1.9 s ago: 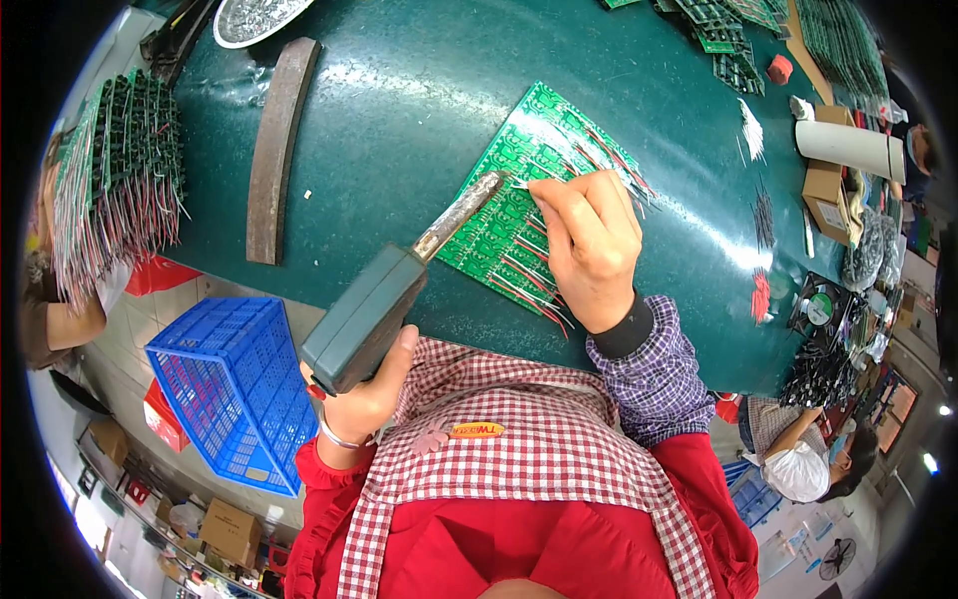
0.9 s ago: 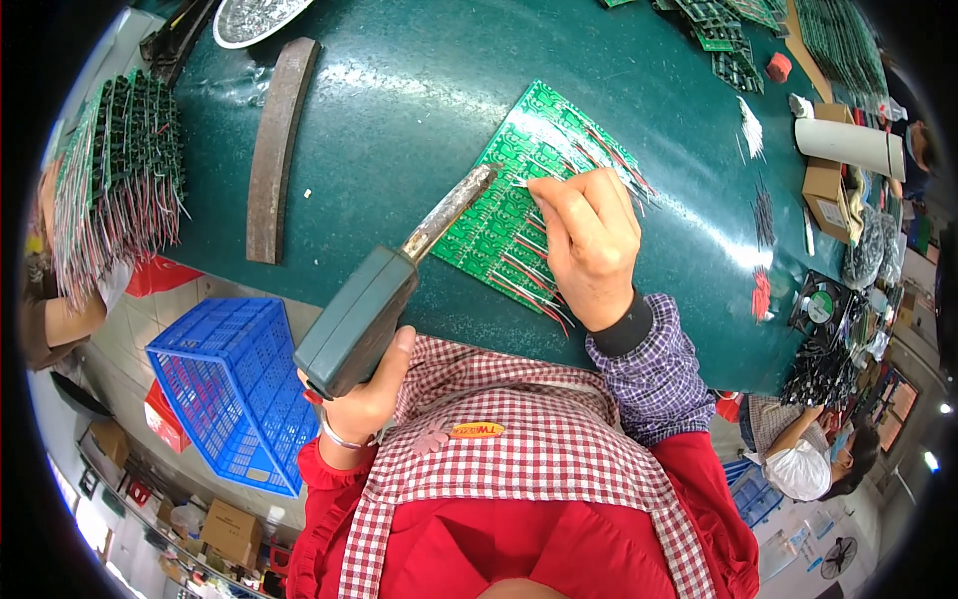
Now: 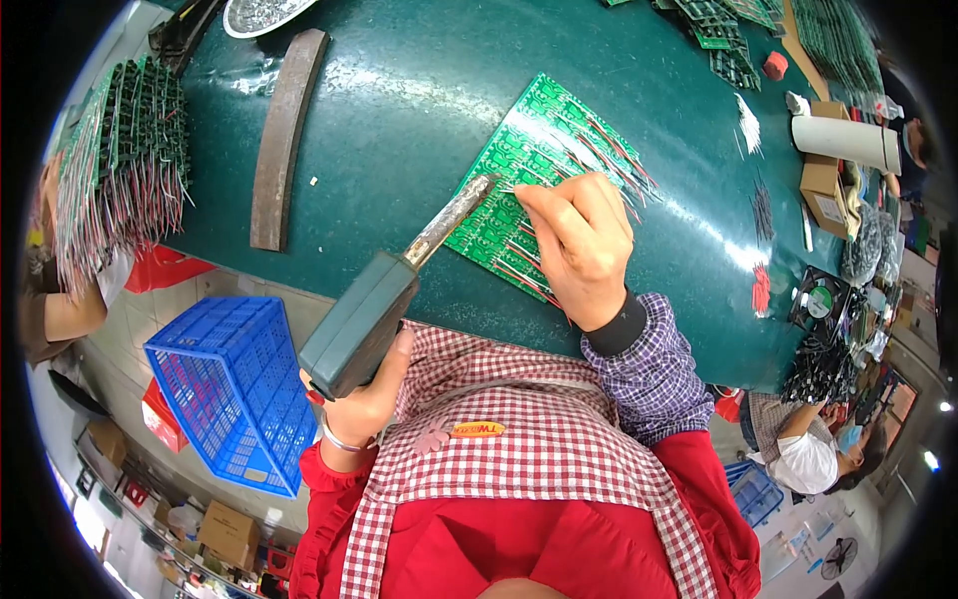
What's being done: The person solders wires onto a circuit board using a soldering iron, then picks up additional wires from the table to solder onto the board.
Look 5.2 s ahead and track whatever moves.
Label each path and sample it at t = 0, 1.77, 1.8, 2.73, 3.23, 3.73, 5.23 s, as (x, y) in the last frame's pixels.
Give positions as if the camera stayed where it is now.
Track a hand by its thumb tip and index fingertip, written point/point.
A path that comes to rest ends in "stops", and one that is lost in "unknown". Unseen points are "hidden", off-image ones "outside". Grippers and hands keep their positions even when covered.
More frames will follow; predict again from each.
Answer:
dark green soldering gun: (376, 302) (368, 309) (369, 310) (377, 320) (368, 321) (354, 325) (370, 334)
bunch of short white wires: (515, 190) (520, 206) (515, 205) (507, 201) (508, 200) (521, 224) hidden
left hand: (403, 336)/(389, 318) (400, 349)/(380, 320) (401, 349)/(383, 323) (407, 356)/(393, 340) (401, 356)/(388, 339) (386, 362)/(363, 331) (400, 367)/(386, 352)
right hand: (532, 208)/(530, 197) (535, 223)/(538, 212) (531, 223)/(534, 211) (520, 219)/(521, 209) (521, 218)/(522, 209) (536, 240)/(536, 232) unknown

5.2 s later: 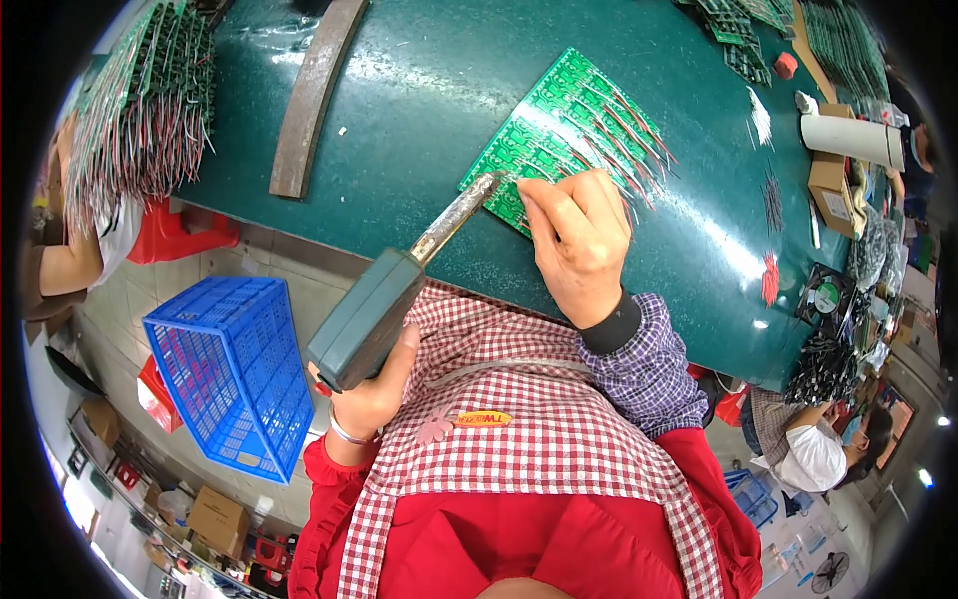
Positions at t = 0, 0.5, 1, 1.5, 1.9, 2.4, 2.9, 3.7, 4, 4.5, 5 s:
dark green soldering gun: (382, 297) (377, 297) (386, 295) (369, 299) (341, 239) (230, 41) (271, 116) (305, 243) (341, 281) (366, 305) (379, 306)
single short white wire: (751, 136) (751, 136) (751, 136) (751, 136) (751, 136) (751, 136) (751, 136) (735, 129) (544, 174) (517, 210) (519, 210)
left hand: (410, 333)/(397, 317) (408, 338)/(394, 316) (413, 333)/(401, 315) (399, 337)/(383, 307) (387, 281)/(354, 238) (279, 61)/(264, 55) (322, 150)/(300, 126) (356, 280)/(319, 239) (390, 325)/(354, 269) (398, 347)/(380, 317) (403, 347)/(390, 324)

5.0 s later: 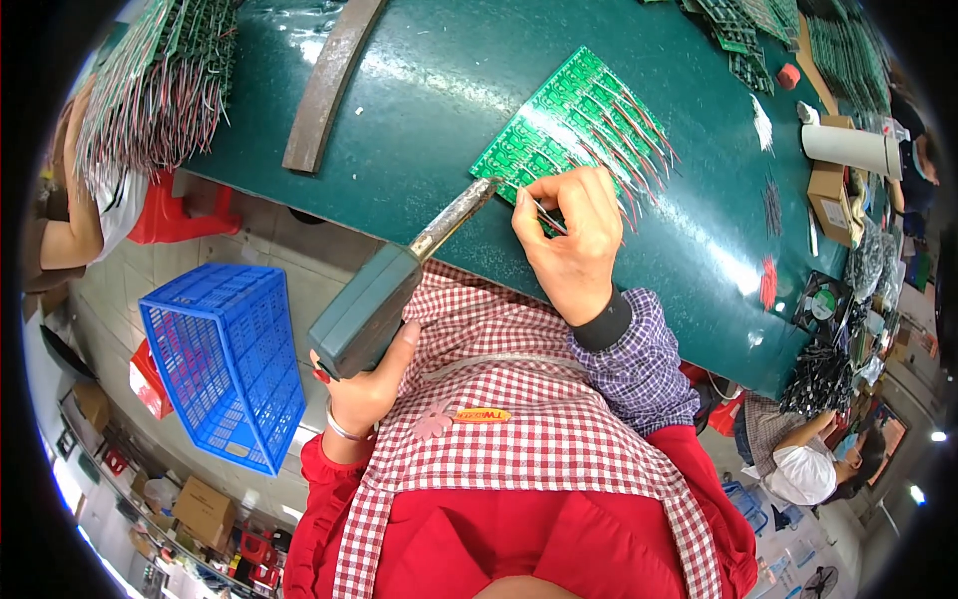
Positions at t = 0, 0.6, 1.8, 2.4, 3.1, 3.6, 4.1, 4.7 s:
dark green soldering gun: (382, 289) (372, 293) (361, 262) (409, 232) (433, 212) (440, 215) (458, 217) (441, 197)
small bunch of black wires: hidden hidden hidden (757, 197) (752, 191) (764, 187) (734, 187) (739, 189)
left hand: (404, 331)/(391, 307) (401, 333)/(388, 313) (405, 296)/(387, 265) (445, 274)/(429, 242) (449, 253)/(433, 221) (468, 263)/(417, 227) (486, 272)/(458, 249) (462, 241)/(443, 209)
right hand: (527, 201)/(538, 202) (526, 200)/(538, 202) (608, 207)/(619, 212) (751, 206)/(758, 209) (747, 204)/(753, 203) (762, 204)/(763, 203) (744, 193)/(738, 189) (748, 202)/(746, 207)

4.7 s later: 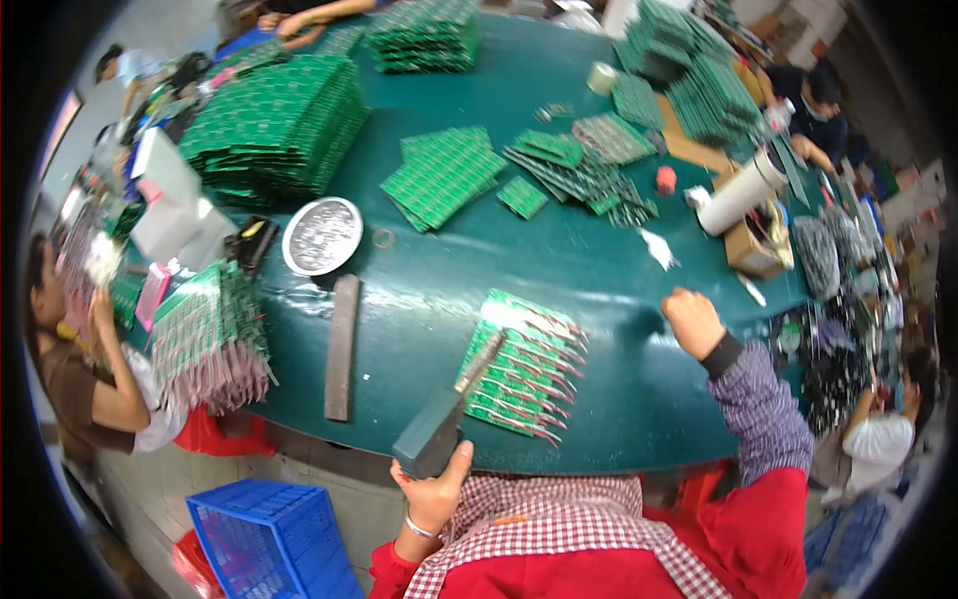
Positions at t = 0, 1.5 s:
dark green soldering gun: (437, 422) (423, 405)
small bunch of black wires: (663, 308) (683, 314)
left hand: (459, 447)/(440, 430) (453, 424)/(440, 403)
right hand: (675, 313)/(676, 318) (682, 340)/(682, 340)

